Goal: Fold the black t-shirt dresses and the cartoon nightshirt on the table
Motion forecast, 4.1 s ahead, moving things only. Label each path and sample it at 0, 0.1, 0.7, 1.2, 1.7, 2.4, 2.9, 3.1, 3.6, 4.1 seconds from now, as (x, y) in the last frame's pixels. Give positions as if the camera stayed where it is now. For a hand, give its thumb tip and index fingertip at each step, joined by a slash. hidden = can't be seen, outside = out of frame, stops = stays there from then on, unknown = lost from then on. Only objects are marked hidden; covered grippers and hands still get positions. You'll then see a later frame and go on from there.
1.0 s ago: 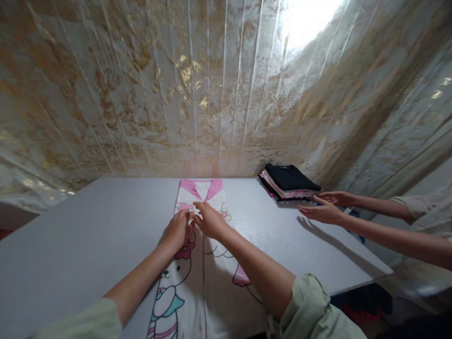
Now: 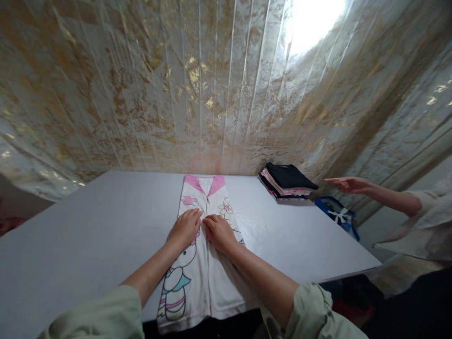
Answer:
left hand: (199, 220)/(203, 214) (199, 220)/(204, 216) (197, 221)/(202, 220) (200, 229)/(204, 218) (205, 283)/(207, 255) (203, 328)/(211, 285) (200, 317)/(217, 296) (197, 313)/(217, 294) (200, 316)/(217, 297) (198, 320)/(209, 301)
right hand: (206, 227)/(202, 223) (207, 227)/(202, 223) (206, 227)/(202, 223) (207, 237)/(201, 229) (218, 271)/(212, 249) (232, 319)/(219, 287) (238, 304)/(222, 289) (235, 303)/(221, 287) (234, 303)/(220, 287) (233, 303)/(224, 297)

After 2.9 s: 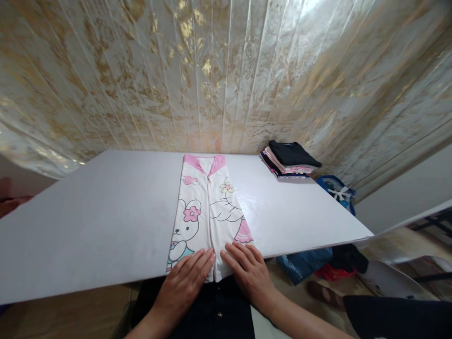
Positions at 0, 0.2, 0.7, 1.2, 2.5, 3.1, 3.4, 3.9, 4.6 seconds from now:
white and pink cartoon nightshirt: (209, 215) (209, 214) (209, 215) (208, 215) (209, 217) (208, 217) (208, 219) (208, 229) (207, 205)
right hand: (237, 265)/(221, 253) (233, 264)/(220, 251) (233, 264)/(220, 251) (232, 263)/(223, 259) (255, 259)/(246, 257) (254, 261)/(243, 256) (255, 266)/(243, 260) (250, 270)/(240, 271) (237, 216)/(239, 199)

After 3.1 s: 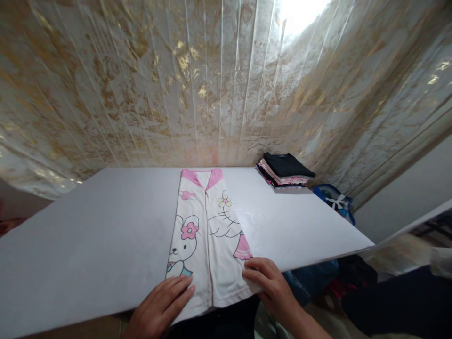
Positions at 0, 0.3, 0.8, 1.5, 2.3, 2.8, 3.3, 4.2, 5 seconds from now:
white and pink cartoon nightshirt: (207, 234) (207, 236) (207, 247) (205, 221) stops
left hand: (173, 302)/(195, 289) (176, 313)/(193, 293) (176, 319)/(192, 302) (185, 241)/(178, 229) (204, 253)/(203, 232) (189, 285)/(194, 258) (168, 244)/(165, 236) (173, 240)/(171, 240) (169, 277)/(182, 269)
right hand: (256, 280)/(244, 275) (256, 285)/(244, 279) (251, 291)/(240, 293) (237, 231)/(237, 213) (242, 223)/(241, 209) (235, 255)/(224, 249) (246, 240)/(241, 227) (242, 240)/(239, 232) (249, 253)/(240, 255)

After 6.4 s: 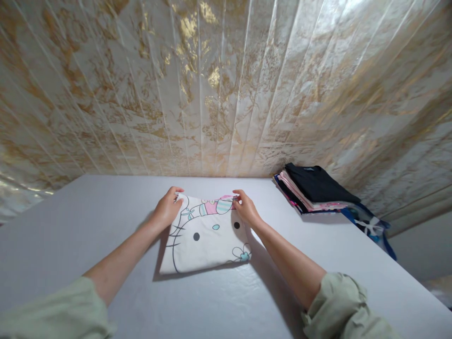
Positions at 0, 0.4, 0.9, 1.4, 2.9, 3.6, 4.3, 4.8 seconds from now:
white and pink cartoon nightshirt: (208, 234) (206, 228) (206, 224) (205, 227) (207, 244) (208, 237) (209, 236) (205, 236)
left hand: (182, 201)/(183, 193) (184, 200)/(180, 198) (181, 196)/(183, 196) (181, 214)/(176, 204) (167, 264)/(168, 266) (186, 202)/(183, 202) (182, 252)/(189, 243) (183, 242)/(181, 227)
right hand: (236, 202)/(233, 193) (232, 201)/(235, 195) (234, 197)/(233, 198) (234, 204)/(237, 192) (251, 249)/(246, 247) (235, 203)/(234, 199) (256, 246)/(242, 237) (227, 231)/(228, 215)

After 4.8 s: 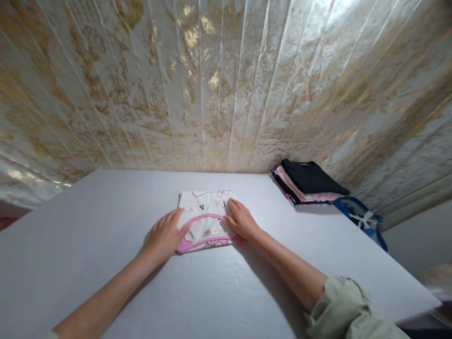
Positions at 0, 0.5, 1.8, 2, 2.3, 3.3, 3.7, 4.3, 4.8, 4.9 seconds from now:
white and pink cartoon nightshirt: (206, 220) (207, 219) (209, 219) (209, 219) (209, 219) (208, 219) (210, 216) (214, 217) (216, 236) (216, 236)
left hand: (187, 224)/(185, 212) (186, 233)/(184, 232) (194, 201)/(193, 194) (194, 202)/(194, 194) (194, 202)/(193, 194) (188, 200)/(188, 193) (183, 201)/(186, 192) (206, 227)/(203, 234) (222, 228)/(222, 213) (211, 227)/(208, 211)
right hand: (226, 216)/(226, 203) (229, 215)/(228, 216) (237, 191)/(235, 191) (238, 191)/(236, 192) (238, 191)/(234, 190) (238, 191)/(234, 191) (228, 201)/(228, 191) (234, 198)/(233, 197) (249, 229)/(245, 232) (245, 218)/(241, 211)

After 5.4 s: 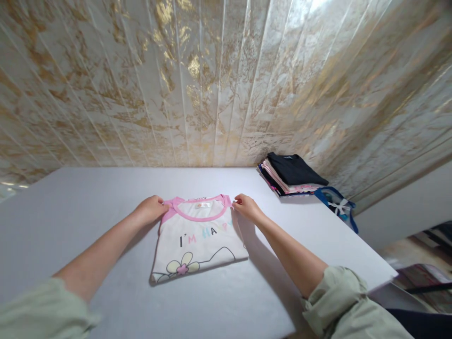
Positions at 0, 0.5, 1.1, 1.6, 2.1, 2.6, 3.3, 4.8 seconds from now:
white and pink cartoon nightshirt: (200, 236) (199, 235) (201, 235) (239, 230) (310, 170) (299, 158) (288, 167) (296, 165)
left hand: (166, 206)/(163, 205) (174, 215)/(171, 217) (194, 216)/(190, 212) (246, 210)/(241, 205) (222, 207)/(222, 206) stops
right hand: (237, 204)/(236, 199) (228, 221)/(233, 222) (217, 210)/(217, 214) (239, 208)/(237, 201) (307, 157)/(306, 155) (298, 148)/(298, 146) (312, 167)/(306, 163) (266, 159)/(270, 154)

